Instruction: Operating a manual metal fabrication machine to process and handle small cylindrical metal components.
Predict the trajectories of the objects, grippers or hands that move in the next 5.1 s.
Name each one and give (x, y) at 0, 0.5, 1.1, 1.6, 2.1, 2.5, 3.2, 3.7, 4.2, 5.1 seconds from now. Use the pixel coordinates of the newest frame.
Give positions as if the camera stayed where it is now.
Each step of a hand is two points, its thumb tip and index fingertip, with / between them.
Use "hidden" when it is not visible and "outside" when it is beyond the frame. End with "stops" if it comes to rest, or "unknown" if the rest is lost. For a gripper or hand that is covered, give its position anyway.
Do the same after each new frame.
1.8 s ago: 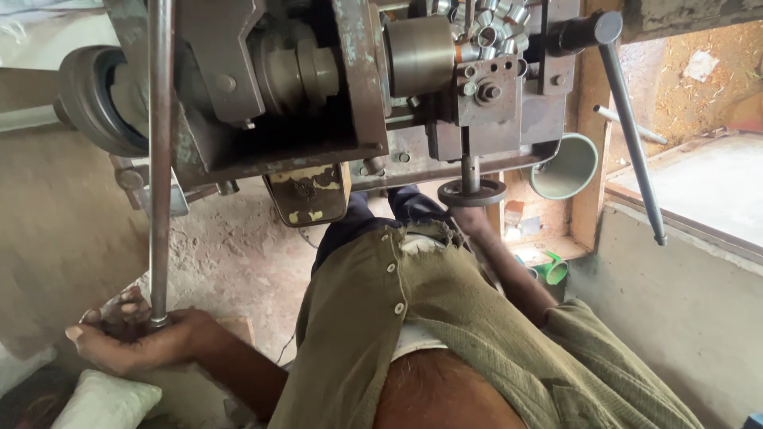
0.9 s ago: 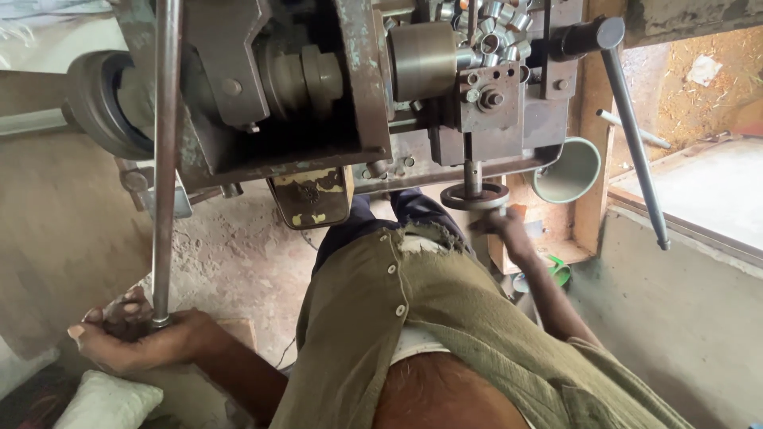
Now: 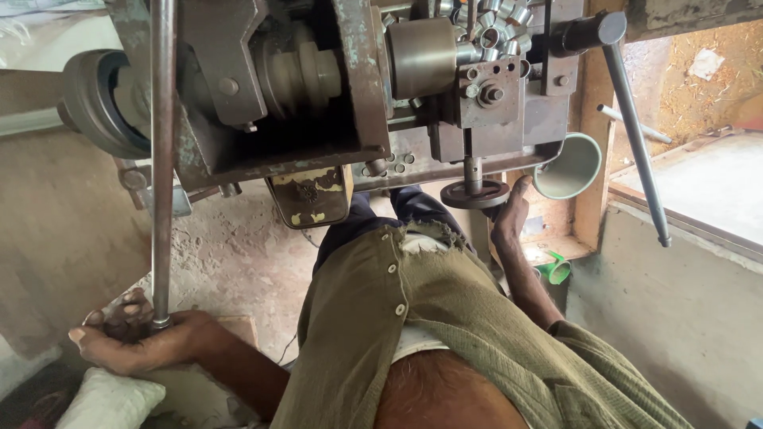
long steel lever: (162, 164) (165, 164) (181, 167) (159, 165) (165, 161) (163, 163) (164, 163) (160, 163) (164, 166) (166, 170)
left hand: (91, 345)/(99, 307) (86, 344)/(100, 311) (156, 310)/(114, 335) (122, 311)/(75, 330) (126, 312)/(82, 329) (112, 327)/(77, 319) (122, 319)/(84, 321) (114, 326)/(66, 333) (78, 347)/(100, 314) (82, 351)/(102, 316)
right hand: (531, 180)/(489, 191) (441, 207)/(447, 202) (466, 200)/(452, 194) (484, 200)/(484, 188) (531, 179)/(492, 187) (532, 179)/(490, 190) (492, 217)/(482, 222) (451, 203)/(439, 197) (452, 217)/(448, 211) (527, 188)/(483, 199)

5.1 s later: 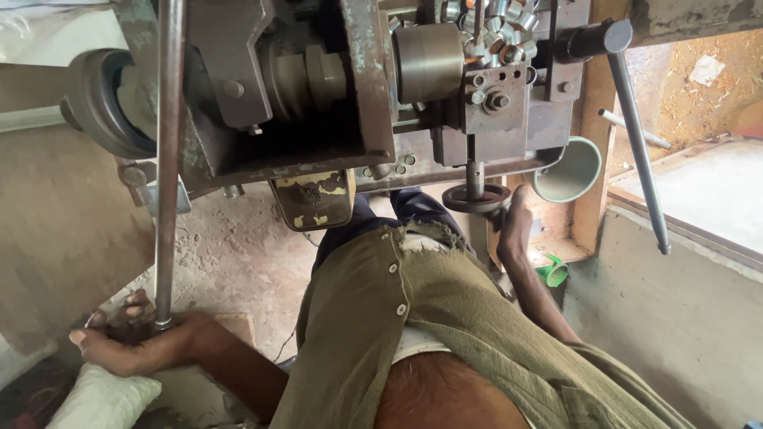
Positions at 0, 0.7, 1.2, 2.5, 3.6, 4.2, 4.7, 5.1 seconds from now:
left hand: (81, 346)/(101, 310) (155, 304)/(118, 336) (115, 327)/(82, 318) (102, 339)/(83, 312) (120, 322)/(81, 322) (158, 304)/(107, 334) (124, 320)/(73, 342) (108, 328)/(73, 321)
right hand: (529, 189)/(485, 199) (449, 214)/(455, 200) (490, 208)/(481, 206) (533, 184)/(491, 194) (447, 204)/(446, 194) (473, 199)/(457, 194) (465, 219)/(461, 219) (453, 211)/(447, 207)

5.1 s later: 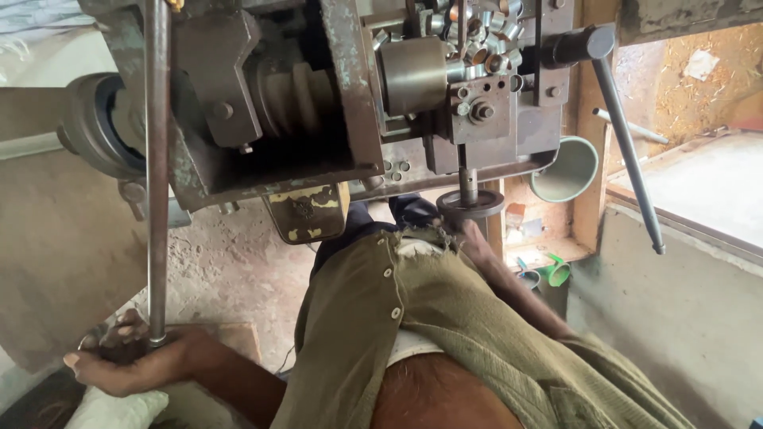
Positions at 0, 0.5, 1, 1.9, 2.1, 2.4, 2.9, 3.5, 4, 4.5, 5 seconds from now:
left hand: (106, 350)/(71, 344) (110, 358)/(73, 350) (112, 349)/(71, 355) (133, 330)/(88, 358) (150, 335)/(107, 358) (118, 337)/(75, 362) (108, 349)/(69, 352) (114, 343)/(70, 361) (120, 334)/(71, 361) (137, 341)/(99, 358) (116, 336)/(70, 359)
right hand: (447, 216)/(441, 212) (526, 187)/(486, 193) (525, 183)/(482, 194) (469, 205)/(457, 197) (462, 201)/(451, 200) (465, 216)/(459, 209) (500, 198)/(481, 209) (523, 186)/(480, 194) (449, 211)/(450, 210) (460, 209)/(446, 206) (472, 214)/(473, 205)

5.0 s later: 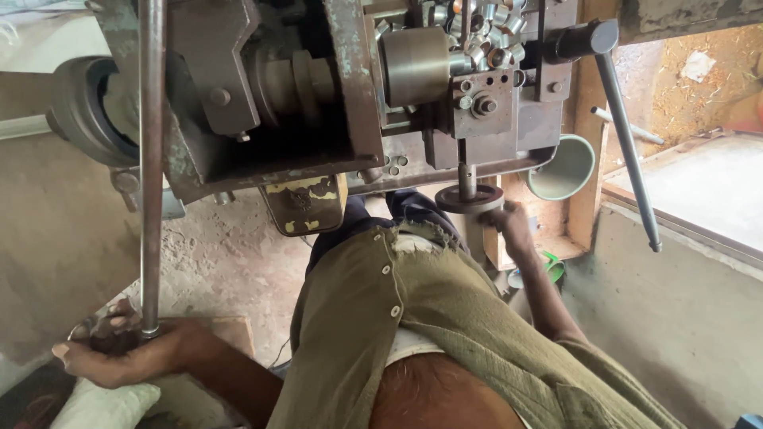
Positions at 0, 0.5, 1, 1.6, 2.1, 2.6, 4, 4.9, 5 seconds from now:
long steel lever: (151, 170) (152, 176) (149, 174) (149, 172) (169, 173) (151, 173) stops
left hand: (110, 325)/(61, 348) (109, 328)/(61, 351) (112, 325)/(60, 352) (108, 329)/(61, 349) (136, 335)/(99, 351) (87, 354)/(68, 332) (105, 346)/(63, 344) (105, 332)/(59, 342) (102, 336)/(59, 339)
right hand: (472, 211)/(473, 202) (517, 190)/(484, 192) (524, 187)/(482, 192) (441, 205)/(441, 205) (459, 202)/(449, 198) (476, 207)/(473, 201) (481, 201)/(463, 214) (474, 212)/(452, 201) (487, 212)/(473, 210)

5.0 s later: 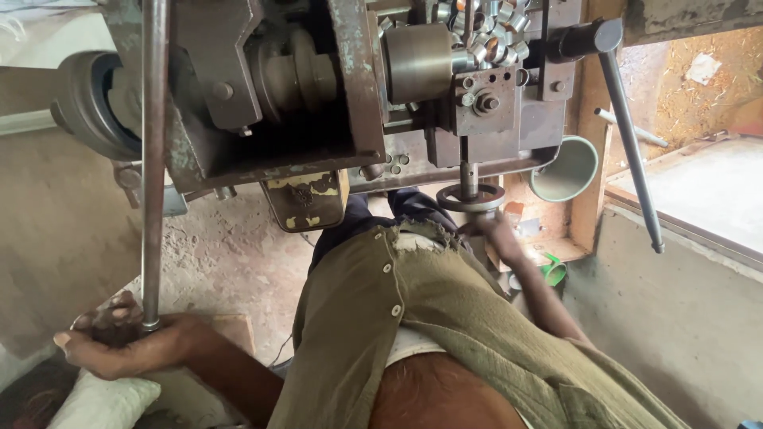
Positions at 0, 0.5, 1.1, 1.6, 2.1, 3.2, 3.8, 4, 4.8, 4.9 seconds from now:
left hand: (102, 331)/(59, 333) (91, 349)/(60, 327) (113, 310)/(60, 341) (109, 327)/(61, 341) (123, 333)/(79, 348) (111, 321)/(63, 343) (111, 321)/(63, 342) (116, 315)/(63, 345) (107, 327)/(57, 345) (105, 329)/(56, 344)
right hand: (488, 210)/(474, 208) (505, 193)/(477, 198) (527, 182)/(482, 190) (439, 205)/(437, 203) (438, 208)/(434, 208) (523, 186)/(485, 199) (519, 189)/(482, 193) (455, 206)/(444, 209) (457, 215)/(436, 209) (474, 209)/(454, 209)

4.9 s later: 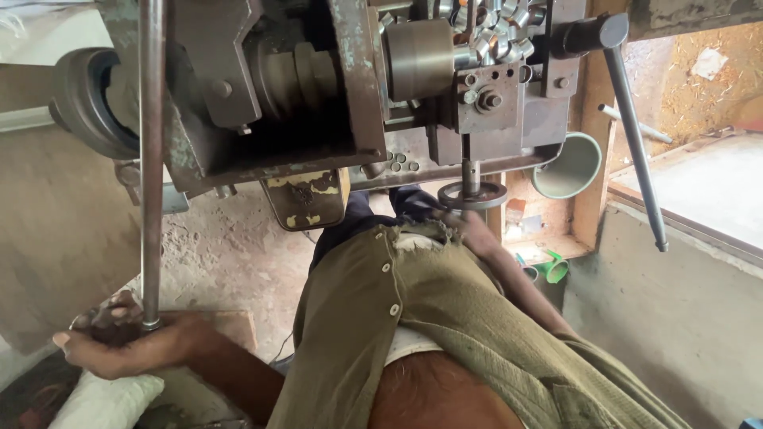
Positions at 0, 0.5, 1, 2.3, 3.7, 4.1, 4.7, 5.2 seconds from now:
long steel lever: (151, 163) (152, 164) (153, 163) (172, 161) (154, 164) (160, 159) (176, 162) (157, 161)
left hand: (108, 323)/(60, 338) (110, 320)/(62, 335) (108, 330)/(66, 332) (143, 309)/(103, 329) (112, 317)/(71, 333) (127, 315)/(75, 331) (145, 319)/(112, 333) (121, 312)/(74, 331)
right hand: (478, 208)/(458, 207) (490, 199)/(472, 204) (532, 185)/(486, 192) (472, 199)/(471, 192) (531, 183)/(487, 193) (446, 201)/(448, 208) (469, 200)/(458, 198) (475, 203)/(475, 191)

